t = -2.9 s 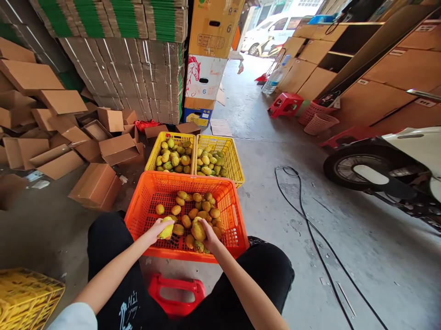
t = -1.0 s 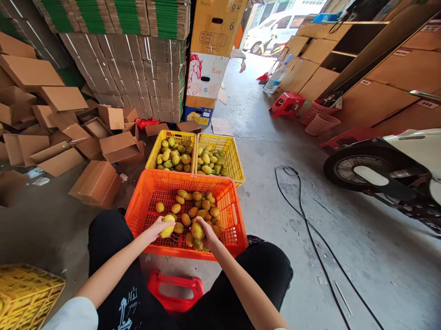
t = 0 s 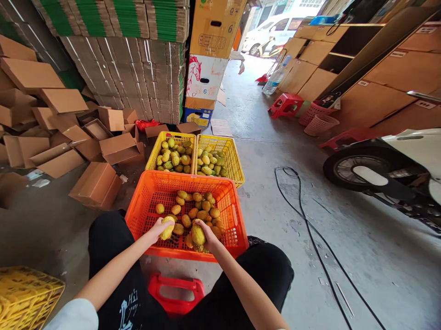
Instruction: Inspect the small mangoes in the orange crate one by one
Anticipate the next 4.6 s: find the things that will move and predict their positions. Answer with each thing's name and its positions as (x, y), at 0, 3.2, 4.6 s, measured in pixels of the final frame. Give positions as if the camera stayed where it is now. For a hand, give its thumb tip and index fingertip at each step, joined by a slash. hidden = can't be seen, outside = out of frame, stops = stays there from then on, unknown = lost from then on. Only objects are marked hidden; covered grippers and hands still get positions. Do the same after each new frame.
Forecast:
greenish-yellow mango: (198, 234) (201, 232) (203, 226)
right hand: (193, 219)/(195, 223) (199, 219)/(199, 224) (201, 213)/(203, 216)

